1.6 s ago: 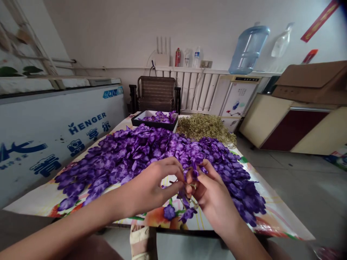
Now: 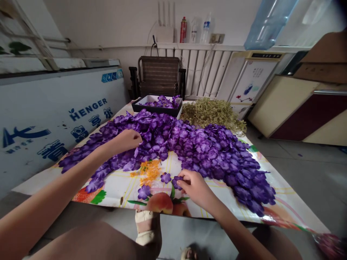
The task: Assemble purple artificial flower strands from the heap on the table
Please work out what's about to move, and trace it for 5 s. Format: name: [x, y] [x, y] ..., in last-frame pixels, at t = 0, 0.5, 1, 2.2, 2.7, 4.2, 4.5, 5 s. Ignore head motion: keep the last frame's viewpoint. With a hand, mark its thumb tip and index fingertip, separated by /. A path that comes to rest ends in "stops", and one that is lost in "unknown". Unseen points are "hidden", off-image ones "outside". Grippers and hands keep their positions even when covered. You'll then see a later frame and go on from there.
purple flower sprig with green stem: [126, 156] [130, 156] [131, 158] [152, 190] [149, 189] [153, 195] [153, 196] [155, 200]
small purple petal piece: [177, 182] [177, 184] [185, 167] [202, 163] [201, 165] [203, 167] [194, 175] [202, 169]
large purple petal piece: hidden hidden [158, 128] [191, 171] [186, 187] stops
left hand: [144, 142]/[142, 145] [145, 136]/[141, 133] [152, 127]/[148, 137] [185, 173]/[177, 180] [185, 176]/[179, 183] [186, 175]/[179, 180] [189, 179]/[183, 187] [182, 191]/[179, 185]
right hand: [178, 182]/[178, 185] [178, 185]/[177, 187] [185, 166]/[187, 168] [202, 164]/[204, 166] [202, 165]/[199, 158] [202, 168]/[200, 165] [199, 161]/[192, 174] [204, 167]/[202, 163]

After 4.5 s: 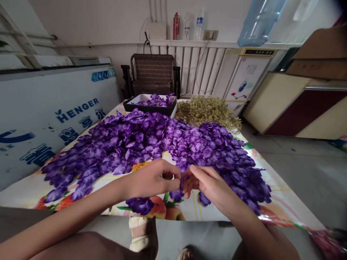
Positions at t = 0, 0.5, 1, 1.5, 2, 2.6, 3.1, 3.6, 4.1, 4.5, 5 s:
purple flower sprig with green stem: [140, 204] [146, 206] [135, 202] [132, 216] [135, 217] [140, 215] [122, 178] [116, 184] [122, 195] [125, 201] [126, 213]
small purple petal piece: [185, 178] [195, 171] [184, 173] [188, 180] [187, 180] [186, 177] [148, 144] [144, 148] [156, 153] [164, 161] [171, 179]
large purple petal piece: [176, 194] [178, 192] [190, 203] [187, 187] [186, 186] [185, 184] [148, 147] [143, 151] [155, 156] [163, 164] [170, 183]
tiny orange stamen: hidden hidden hidden hidden hidden hidden hidden hidden [172, 171] [181, 172] [174, 177]
left hand: [181, 183]/[174, 193] [175, 194]/[173, 188] [185, 175]/[171, 185] [182, 185]/[171, 195] [188, 186]/[172, 197] [184, 181]/[174, 194] [147, 147]/[136, 155] [143, 150]/[129, 157] [157, 157]/[142, 166] [165, 163]/[149, 175] [172, 180]/[158, 191]
right hand: [190, 163]/[183, 177] [196, 169]/[195, 164] [195, 206]/[202, 199] [190, 187]/[202, 188] [188, 184]/[202, 188] [192, 177]/[195, 163] [167, 177]/[161, 178] [154, 174]/[155, 172] [171, 166]/[170, 170] [181, 170]/[183, 174] [175, 176]/[177, 180]

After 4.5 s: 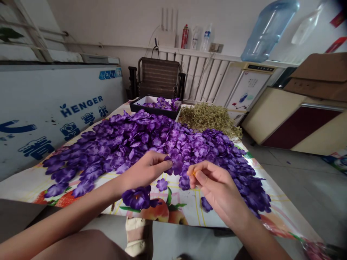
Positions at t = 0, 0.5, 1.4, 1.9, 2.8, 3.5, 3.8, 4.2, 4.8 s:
purple flower sprig with green stem: [138, 198] [139, 209] [154, 205] [171, 223] [173, 228] [174, 206] [176, 200] [173, 200] [178, 208]
small purple petal piece: [175, 162] [182, 180] [187, 182] [193, 203] [196, 209] [195, 183] [197, 178] [197, 178] hidden
large purple petal piece: [175, 165] [182, 183] [187, 184] [193, 206] [194, 213] [194, 185] [197, 180] [197, 180] hidden
tiny orange stamen: [194, 173] [185, 178] hidden hidden hidden hidden hidden hidden hidden
left hand: [177, 164]/[161, 174] [183, 181]/[169, 191] [181, 172]/[178, 190] [184, 195]/[185, 201] [187, 200]/[182, 207] [186, 177]/[188, 180] [183, 181]/[185, 181] [174, 190]/[185, 190] [187, 186]/[194, 193]
right hand: [194, 171]/[195, 175] [186, 177]/[187, 181] [191, 180]/[191, 182] [204, 197]/[196, 204] [203, 207]/[189, 211] [193, 178]/[193, 184] [195, 173]/[196, 176] [193, 179]/[196, 179] [188, 180]/[189, 178]

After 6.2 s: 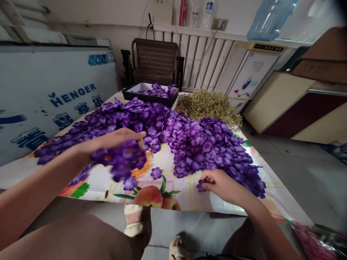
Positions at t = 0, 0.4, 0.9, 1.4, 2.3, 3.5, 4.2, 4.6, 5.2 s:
purple flower sprig with green stem: [122, 159] [79, 174] [93, 174] [84, 168] [105, 177] [149, 200] [148, 204] [146, 201] [146, 202]
small purple petal piece: [201, 186] [194, 182] [189, 183] [189, 177] [183, 176] [184, 167] [178, 171] [177, 170] [177, 167]
large purple petal piece: hidden hidden hidden [109, 142] [134, 156] [178, 168] [176, 175] stops
left hand: [147, 141]/[143, 154] [107, 164]/[106, 168] [120, 159]/[115, 159] [103, 141]/[99, 145] [123, 151]/[139, 151] [177, 171]/[169, 174] [176, 176]/[168, 183] [178, 175]/[166, 184] [177, 174]/[167, 186]
right hand: [202, 185]/[200, 188] [193, 181]/[193, 182] [188, 180]/[188, 182] [189, 175]/[187, 176] [182, 175]/[184, 175] [189, 169]/[192, 167] [187, 170]/[177, 175] [182, 170]/[179, 168] [182, 171]/[185, 160]

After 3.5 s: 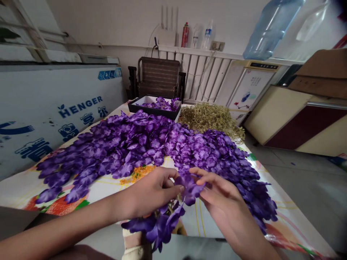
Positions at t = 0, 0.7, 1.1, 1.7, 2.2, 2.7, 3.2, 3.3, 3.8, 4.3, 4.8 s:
purple flower sprig with green stem: [157, 224] [157, 229] [155, 226] [154, 227] [111, 184] [97, 185] [106, 200] [114, 201] [147, 211] [157, 219] [157, 220]
small purple petal piece: [194, 187] [187, 191] [185, 190] [186, 187] [128, 157] [116, 160] [128, 170] [135, 171] [172, 181] [178, 188] [179, 188]
large purple petal piece: [187, 188] [185, 195] [184, 194] [185, 192] [128, 159] [116, 162] [128, 173] [135, 173] [171, 183] [178, 191] [178, 192]
tiny orange stamen: hidden hidden hidden hidden hidden hidden [156, 173] [160, 175] [185, 182] [182, 189] [182, 190]
left hand: [186, 191]/[177, 194] [186, 197]/[177, 204] [187, 195]/[174, 206] [186, 194]/[176, 208] [128, 160]/[115, 170] [115, 161]/[103, 173] [128, 171]/[113, 182] [135, 172]/[121, 184] [169, 181]/[158, 193] [179, 192]/[170, 203] [182, 195]/[169, 205]
right hand: [200, 190]/[202, 187] [196, 190]/[186, 196] [192, 190]/[188, 187] [191, 191]/[193, 179] [170, 178]/[163, 180] [149, 170]/[151, 165] [157, 175]/[155, 176] [158, 179]/[158, 178] [186, 180]/[183, 184] [184, 188]/[180, 193] [185, 193]/[182, 199]

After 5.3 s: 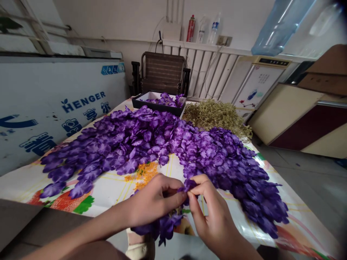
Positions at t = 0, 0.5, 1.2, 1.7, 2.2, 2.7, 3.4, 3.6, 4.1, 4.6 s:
purple flower sprig with green stem: [163, 225] [171, 218] [165, 231] [166, 244] [167, 249] [168, 254] [166, 258] outside outside [176, 209]
small purple petal piece: [189, 186] [196, 186] [192, 220] [200, 229] [198, 231] [196, 233] [195, 232] [195, 232] [187, 228] [200, 191]
large purple petal piece: [188, 188] [195, 188] [191, 223] [198, 233] [196, 235] [194, 238] [193, 236] [192, 236] [186, 231] [199, 193]
left hand: [189, 194]/[174, 208] [183, 191]/[187, 203] [179, 210]/[185, 221] [182, 208]/[178, 219] [183, 218]/[183, 223] [185, 220]/[180, 225] [186, 223]/[181, 230] [186, 222]/[181, 229] [184, 218]/[176, 226] [176, 195]/[183, 194]
right hand: [194, 195]/[191, 200] [201, 186]/[194, 186] [204, 213]/[195, 225] [208, 223]/[204, 241] unknown

